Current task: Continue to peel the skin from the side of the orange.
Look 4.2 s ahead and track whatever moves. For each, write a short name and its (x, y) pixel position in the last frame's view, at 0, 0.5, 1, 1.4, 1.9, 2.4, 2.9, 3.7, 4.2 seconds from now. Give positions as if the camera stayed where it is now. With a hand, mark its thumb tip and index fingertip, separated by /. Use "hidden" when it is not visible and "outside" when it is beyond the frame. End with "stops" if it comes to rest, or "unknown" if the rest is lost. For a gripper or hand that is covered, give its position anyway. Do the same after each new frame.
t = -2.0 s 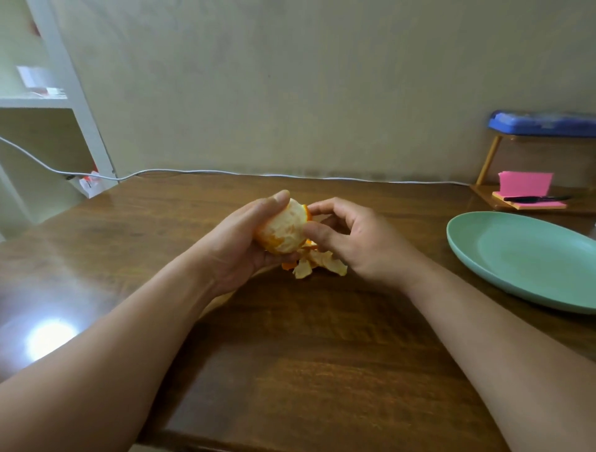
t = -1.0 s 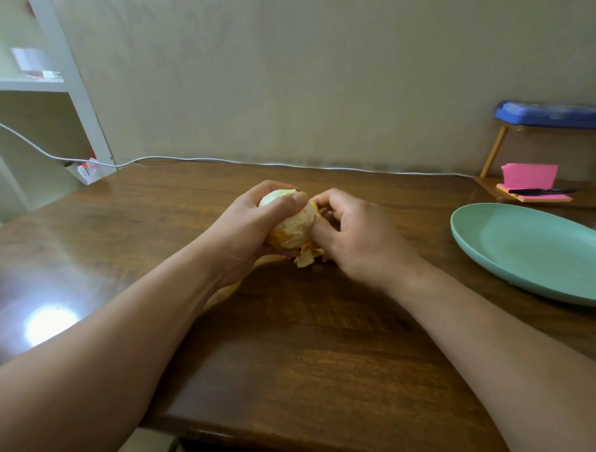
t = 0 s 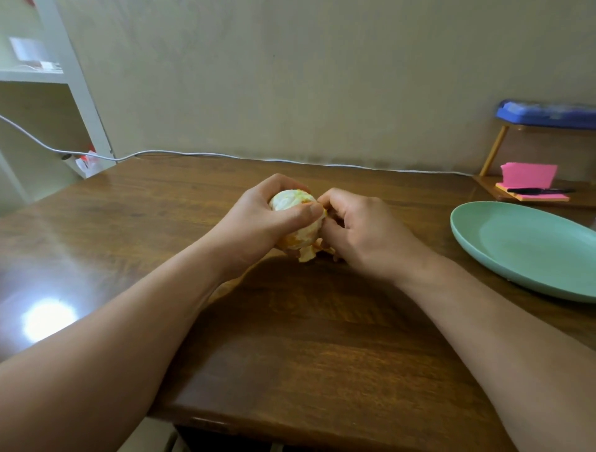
partly peeled orange: (296, 218) (296, 213) (296, 210) (292, 204) (291, 206) (276, 197) (296, 211) (300, 203) (304, 203)
left hand: (317, 207)/(310, 196) (321, 206)/(311, 187) (322, 207)/(311, 184) (308, 192)/(305, 178) (307, 183)/(300, 184) (270, 155)/(287, 180) (285, 168)/(300, 199) (323, 226)/(302, 184) (328, 226)/(305, 183)
right hand: (314, 215)/(314, 218) (315, 214)/(311, 217) (317, 219)/(313, 222) (321, 213)/(313, 213) (320, 208)/(316, 206) (342, 200)/(325, 196) (322, 202)/(318, 202) (321, 211)/(321, 211) (322, 214)/(323, 218)

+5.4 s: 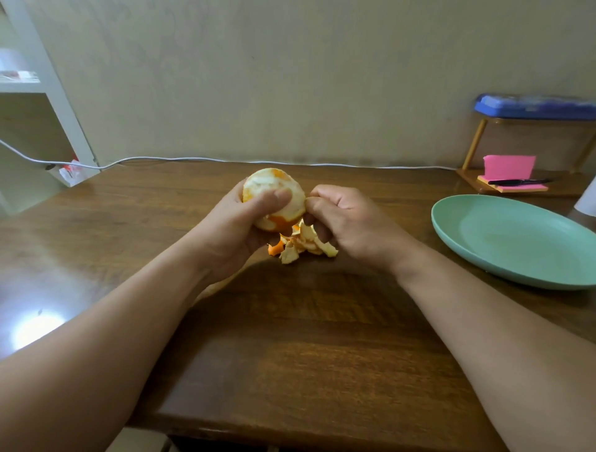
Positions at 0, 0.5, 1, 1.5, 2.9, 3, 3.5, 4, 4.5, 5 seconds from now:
left hand: (289, 197)/(289, 192) (262, 173)/(279, 185) (284, 189)/(274, 184) (296, 196)/(279, 180) (301, 206)/(283, 184) (300, 208)/(282, 184) (295, 201)/(277, 183) (289, 198)/(274, 183) (310, 214)/(284, 185) (280, 182)/(293, 199)
right hand: (309, 199)/(312, 227) (298, 214)/(291, 208) (292, 210)/(299, 219) (294, 211)/(299, 217) (295, 215)/(300, 216) (293, 217)/(300, 217) (298, 205)/(298, 211) (304, 206)/(300, 215) (295, 210)/(306, 228) (313, 210)/(311, 229)

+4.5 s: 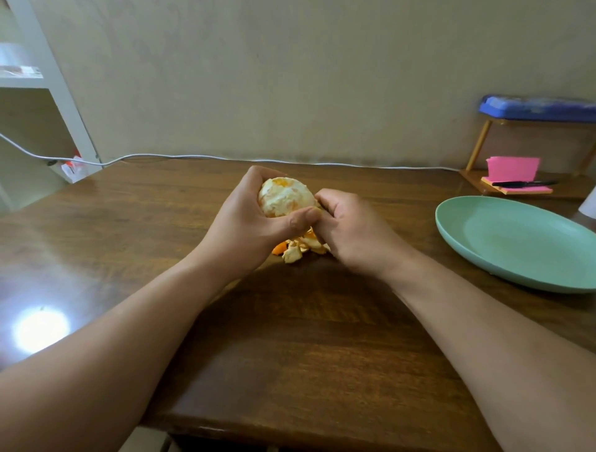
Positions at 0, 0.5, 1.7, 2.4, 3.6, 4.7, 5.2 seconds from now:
partly peeled orange: (287, 203) (276, 207) (273, 205) (280, 201) (281, 203) (275, 200) (278, 204)
left hand: (315, 213)/(289, 183) (285, 180)/(297, 198) (288, 189)/(277, 190) (296, 198)/(285, 178) (295, 201)/(284, 182) (293, 190)/(279, 182) (293, 189)/(280, 180)
right hand: (299, 209)/(310, 228) (318, 210)/(315, 229) (295, 209)/(298, 222) (301, 209)/(299, 213) (297, 212)/(300, 213) (303, 208)/(305, 213) (308, 203)/(312, 215)

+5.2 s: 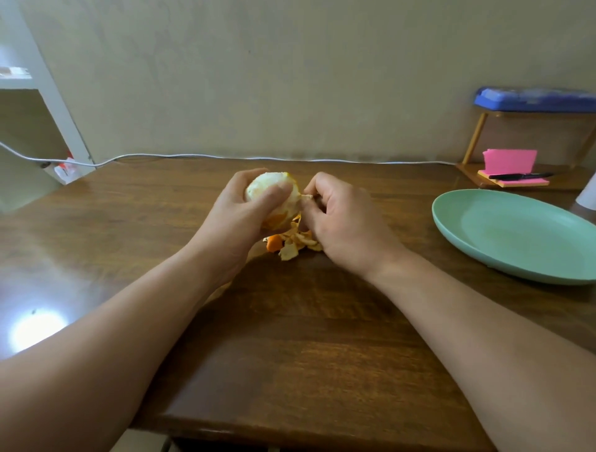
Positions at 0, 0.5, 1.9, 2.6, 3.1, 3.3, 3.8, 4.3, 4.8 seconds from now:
partly peeled orange: (273, 200) (277, 206) (260, 215) (254, 208) (258, 205) (262, 209) stops
left hand: (288, 185)/(275, 176) (301, 208)/(283, 186) (278, 202)/(267, 198) (258, 183)/(268, 192) (259, 172)/(271, 189) (266, 172)/(271, 189) (281, 190)/(275, 190) (282, 189)/(276, 191) (274, 184)/(275, 189)
right hand: (303, 199)/(307, 211) (293, 211)/(310, 219) (279, 210)/(287, 216) (299, 208)/(287, 212) (279, 210)/(280, 195) (282, 213)/(283, 204) (282, 217)/(293, 215) (282, 213)/(283, 203) (278, 207)/(281, 207)

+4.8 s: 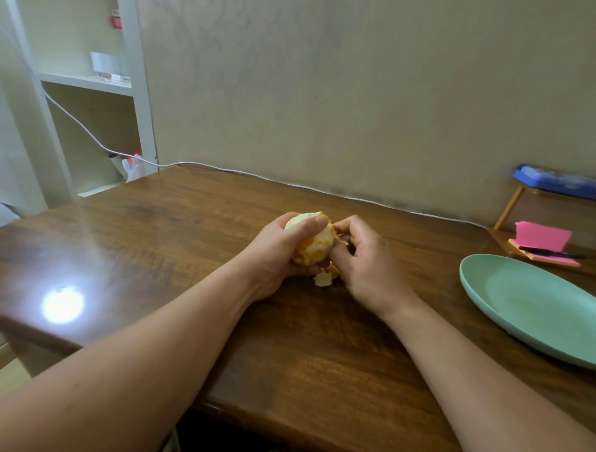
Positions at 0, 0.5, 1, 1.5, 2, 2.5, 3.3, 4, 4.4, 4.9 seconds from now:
partly peeled orange: (309, 239) (318, 232) (319, 239) (308, 230) (316, 235) (318, 238) (322, 244) (321, 240) (331, 230) (325, 232)
left hand: (327, 219)/(322, 221) (328, 212)/(321, 215) (342, 236)/(327, 225) (313, 203)/(316, 219) (322, 211)/(324, 218) (341, 235)/(328, 219) (344, 245)/(332, 224) (343, 234)/(329, 221) (353, 251)/(335, 203) (353, 240)/(331, 214)
right hand: (325, 238)/(327, 238) (343, 236)/(353, 260) (333, 246)/(343, 261) (344, 243)/(332, 239) (334, 240)/(337, 231) (335, 245)/(335, 237) (335, 245)/(333, 239) (334, 241)/(331, 238) (349, 238)/(335, 244) (333, 249)/(334, 249)

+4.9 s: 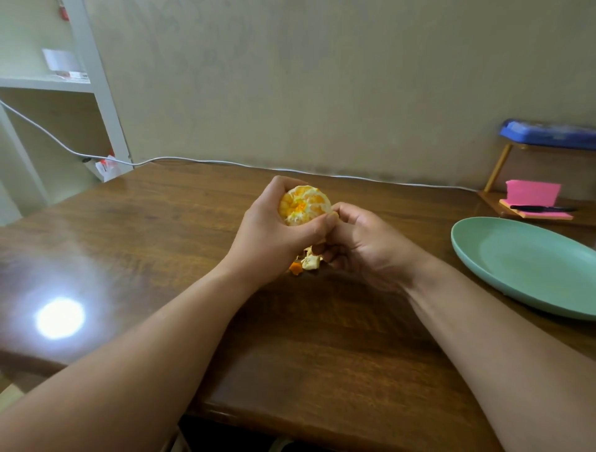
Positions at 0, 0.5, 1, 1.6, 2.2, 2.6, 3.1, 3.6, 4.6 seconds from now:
partly peeled orange: (305, 212) (300, 210) (287, 205) (299, 213) (299, 212) (297, 213) (294, 210) (296, 213) (303, 210)
left hand: (334, 216)/(309, 192) (323, 202)/(304, 191) (285, 172)/(297, 195) (326, 199)/(300, 194) (321, 194)/(299, 195) (312, 185)/(303, 198) (289, 178)/(306, 200) (305, 193)/(305, 197) (326, 228)/(304, 184)
right hand: (316, 229)/(317, 228) (319, 224)/(316, 231) (316, 220)/(308, 223) (315, 217)/(314, 215) (319, 211)/(316, 209) (319, 211)/(317, 215) (332, 213)/(324, 217) (332, 228)/(319, 216) (330, 213)/(324, 207)

